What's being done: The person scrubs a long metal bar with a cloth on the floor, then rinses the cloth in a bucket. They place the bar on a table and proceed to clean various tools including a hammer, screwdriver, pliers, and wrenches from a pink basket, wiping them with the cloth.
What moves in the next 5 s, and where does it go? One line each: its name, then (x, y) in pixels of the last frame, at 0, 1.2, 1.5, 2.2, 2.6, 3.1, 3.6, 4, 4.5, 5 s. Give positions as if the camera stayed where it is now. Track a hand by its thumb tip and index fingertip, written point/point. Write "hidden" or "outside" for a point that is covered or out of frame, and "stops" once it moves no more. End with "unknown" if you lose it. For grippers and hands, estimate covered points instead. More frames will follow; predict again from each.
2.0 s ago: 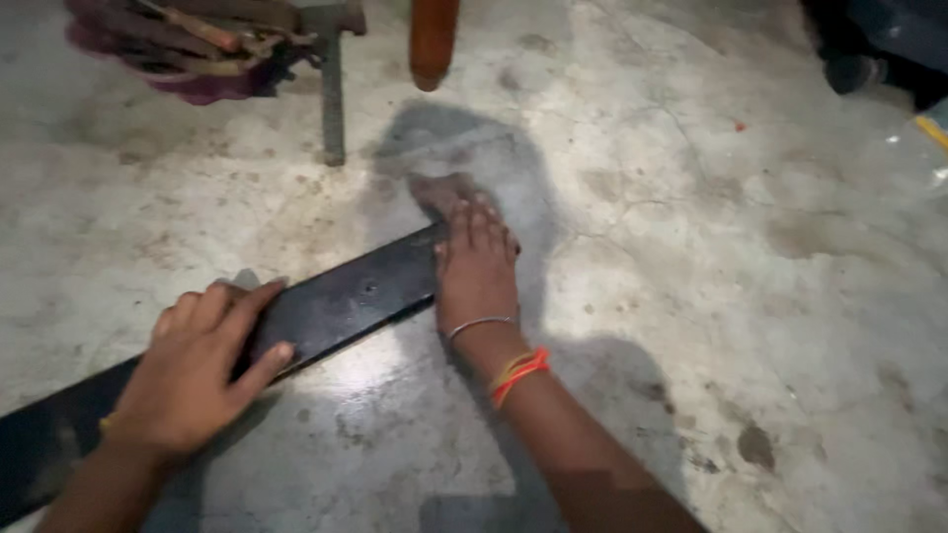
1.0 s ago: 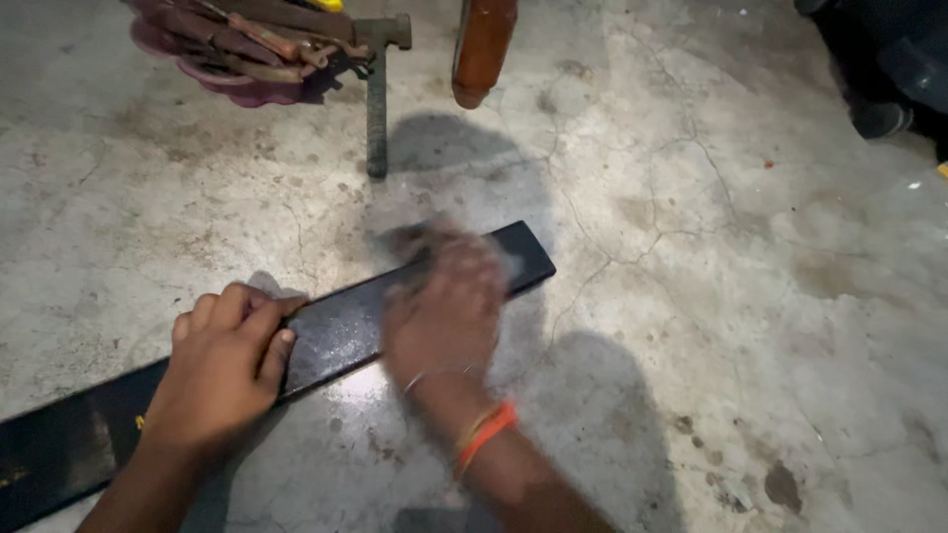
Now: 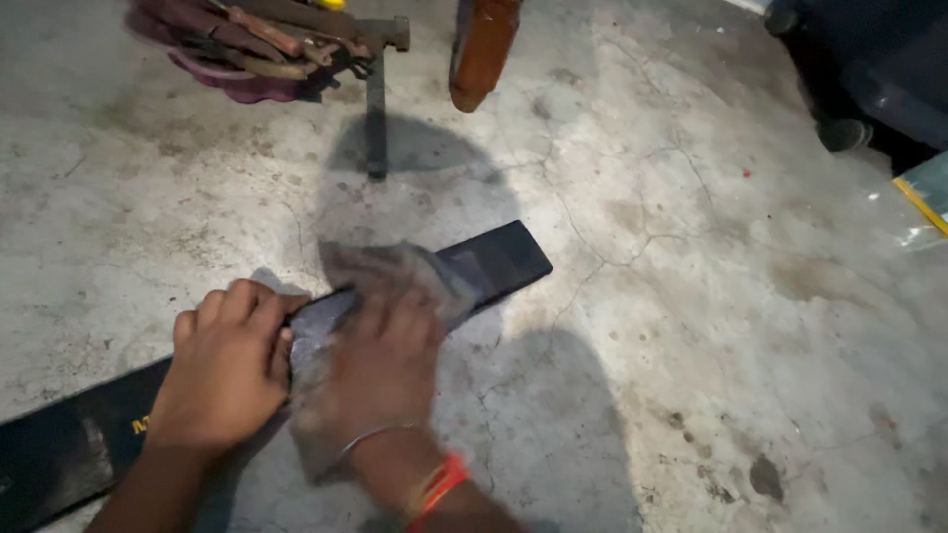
long black metal bar: (166, 409) (168, 392) (159, 406) (103, 398) (73, 412) (73, 466) (71, 513) (105, 490) (97, 513) (103, 522)
grey-brown cloth: (378, 303) (378, 315) (307, 340) (315, 320) (310, 367) (280, 391) (274, 389) (290, 371) (353, 389) (317, 376)
left hand: (285, 338)/(296, 300) (276, 334)/(294, 297) (266, 332)/(254, 296) (53, 461)/(48, 356) (32, 476)/(11, 366) (3, 529)/(26, 465) outside/(43, 512) outside/(77, 506) outside/(82, 500) outside/(118, 495)
right hand: (332, 336)/(384, 280) (377, 280)/(397, 230) (302, 384)/(277, 297) (308, 320)/(269, 275) (293, 320)/(247, 283) (286, 367)/(261, 348) (303, 395)/(274, 369) (353, 412)/(291, 380) (403, 361)/(369, 328) (306, 400)/(304, 334)

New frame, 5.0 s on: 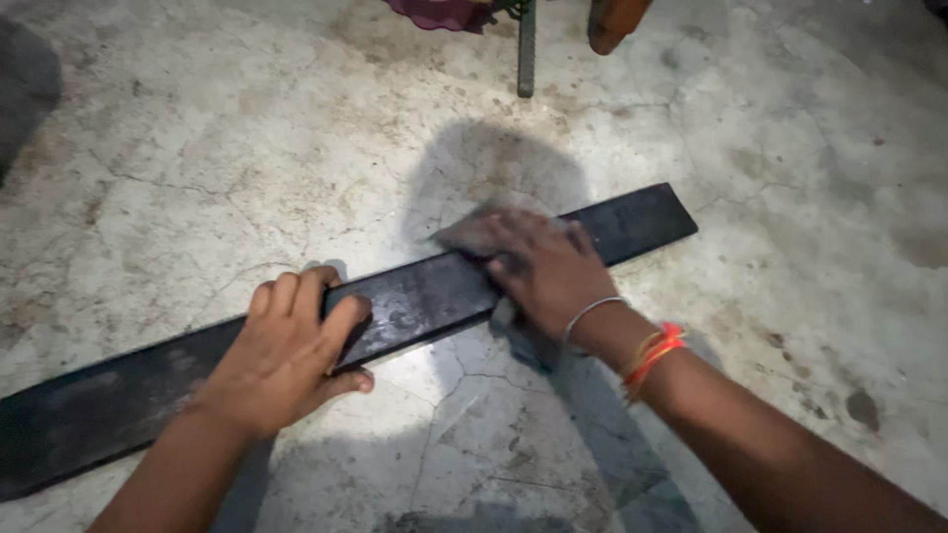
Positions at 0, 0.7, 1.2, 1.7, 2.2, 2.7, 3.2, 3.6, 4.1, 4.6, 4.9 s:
long black metal bar: (355, 320) (316, 329) (273, 337) (275, 345) (318, 356) (274, 385) (374, 352) (405, 343) (415, 349) (418, 350) (410, 340)
grey-brown cloth: (504, 259) (272, 328) outside outside (305, 352) (539, 317) (553, 313) (559, 289) (562, 306) (617, 280) (533, 308)
left hand: (374, 390)/(367, 304) (59, 413)/(34, 361) outside outside (55, 396)/(19, 368) (298, 315)/(281, 283) (440, 255)/(428, 230) (450, 264)/(439, 244) (452, 275)/(444, 248) (453, 283)/(444, 253) (480, 298)/(460, 262)
right hand: (496, 273)/(495, 225) (360, 391)/(241, 377) (53, 519)/outside outside (317, 382)/(256, 319) (520, 302)/(510, 242) (549, 285)/(566, 249) (525, 295)/(579, 254) (499, 308)/(555, 265) (559, 263)/(618, 227) (506, 288)/(548, 240)

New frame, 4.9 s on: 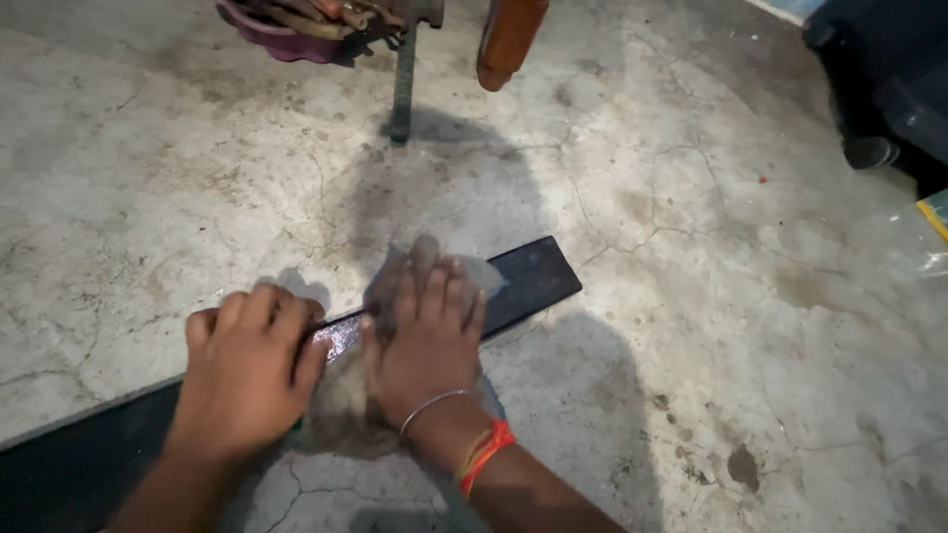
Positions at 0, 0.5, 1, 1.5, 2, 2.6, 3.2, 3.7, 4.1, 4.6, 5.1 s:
long black metal bar: (237, 403) (203, 407) (280, 285) (338, 255) (344, 267) (316, 280) (204, 259) (64, 198) (45, 188) (65, 204) outside
grey-brown cloth: (400, 348) (432, 346) (487, 308) (545, 277) (513, 311) (510, 283) (266, 313) (290, 263) (366, 249) (58, 271) (175, 242)
left hand: (329, 345)/(308, 304) (310, 429)/(245, 328) (366, 336)/(341, 241) (322, 259)/(322, 244) (318, 262)/(330, 248) (185, 331)/(209, 214) (170, 359)/(202, 234) (55, 233)/(86, 197) outside/(12, 192) outside/(48, 186) outside
right hand: (367, 328)/(416, 270) (432, 285)/(456, 239) (473, 244)/(527, 208) (528, 241)/(580, 205) (517, 276)/(539, 228) (497, 286)/(517, 231) (172, 347)/(192, 257) (222, 263)/(257, 196) (374, 248)/(356, 197) outside/(8, 250) (116, 258)/(157, 190)

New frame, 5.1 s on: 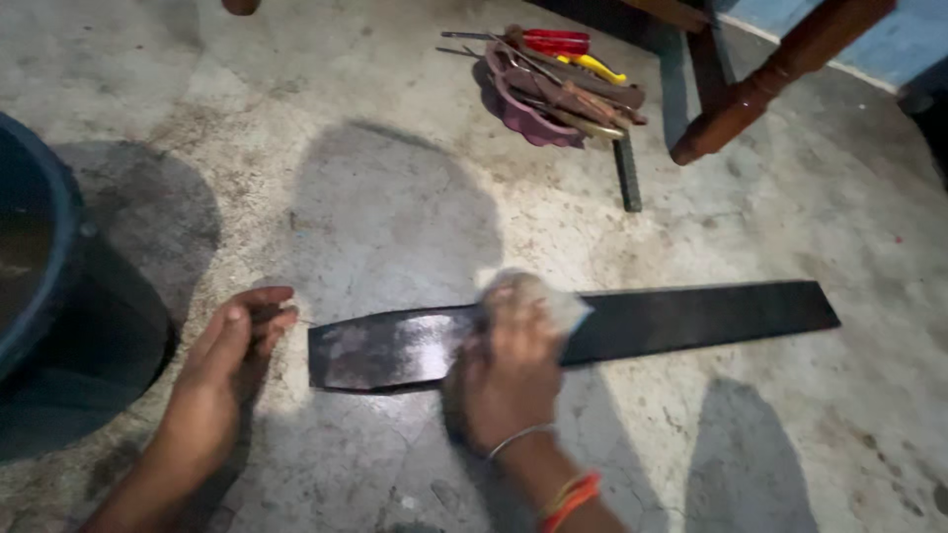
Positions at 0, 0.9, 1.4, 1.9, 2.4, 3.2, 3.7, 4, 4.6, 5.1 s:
grey-brown cloth: (521, 326) (307, 230) outside outside (57, 261) outside outside outside outside outside
left hand: (235, 306)/(282, 298) (168, 121)/(216, 163) outside outside (26, 274)/(47, 267) outside outside outside outside outside
right hand: (468, 340)/(500, 284) (459, 164)/(329, 156) outside outside (71, 297)/(99, 272) outside outside outside outside outside

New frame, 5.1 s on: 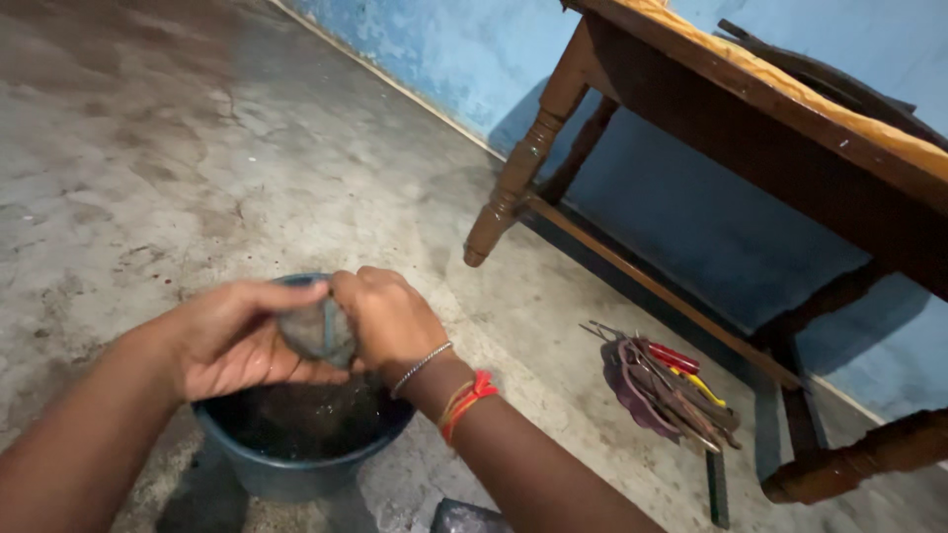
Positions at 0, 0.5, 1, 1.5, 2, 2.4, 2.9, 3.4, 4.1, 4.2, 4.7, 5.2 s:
grey-brown cloth: (318, 329) (330, 343) (332, 310) (325, 328) (336, 347) (339, 334) (312, 349) (320, 342) (333, 332) (346, 331) (353, 294) (332, 309)
left hand: (311, 295)/(340, 312) (315, 358)/(322, 333) (293, 257)/(350, 289) (333, 309)/(356, 319) (337, 356)/(349, 336) (340, 361)/(333, 328) (316, 251)/(335, 311) (360, 287)/(345, 294) (325, 252)/(348, 312) (299, 244)/(351, 339) (303, 264)/(310, 306) (323, 273)/(334, 303)
right hand: (356, 340)/(340, 299) (342, 356)/(347, 344) (293, 332)/(324, 295) (339, 334)/(325, 282) (338, 359)/(353, 352) (336, 361)/(359, 330) (331, 326)/(346, 313) (317, 332)/(330, 335) (340, 281)/(328, 280) (324, 318)/(331, 295) (310, 317)/(343, 318) (307, 337)/(329, 337)

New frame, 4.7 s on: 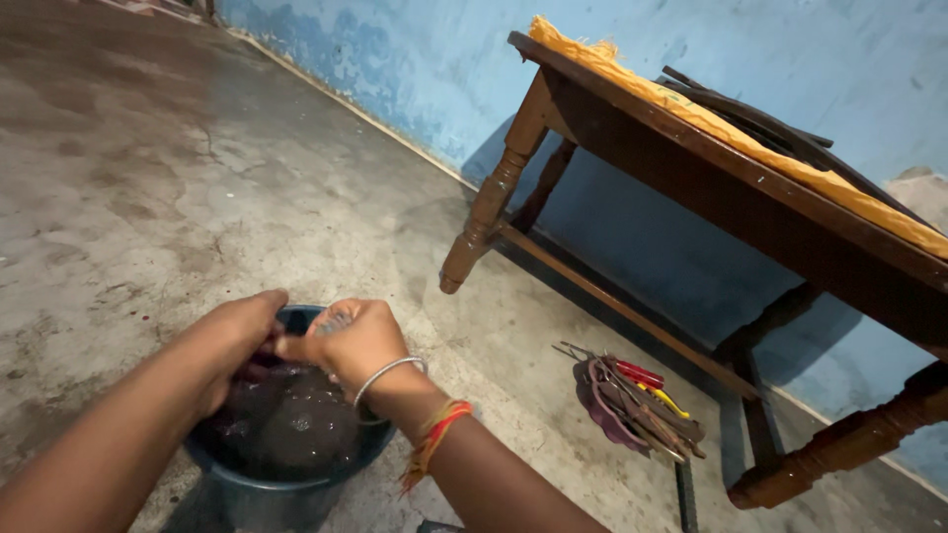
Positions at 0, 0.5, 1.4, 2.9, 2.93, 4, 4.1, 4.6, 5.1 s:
long black metal bar: (438, 527) (438, 527) (438, 527) outside outside outside outside outside (785, 86)
grey-brown cloth: (329, 326) (310, 340) (403, 395) hidden hidden hidden hidden hidden hidden
left hand: (282, 298)/(289, 338) (301, 306)/(313, 335) (550, 490)/(547, 435) (653, 529)/(682, 483) (658, 515)/(692, 465) (824, 123)/(928, 68) (832, 150)/(935, 91) (705, 142)/(758, 91) (676, 179)/(718, 163)
right hand: (287, 349)/(319, 349) (284, 369)/(306, 368) (576, 498)/(557, 418) outside/(807, 530) outside/(821, 520) outside outside (929, 146)/(929, 68) (814, 243)/(786, 193)

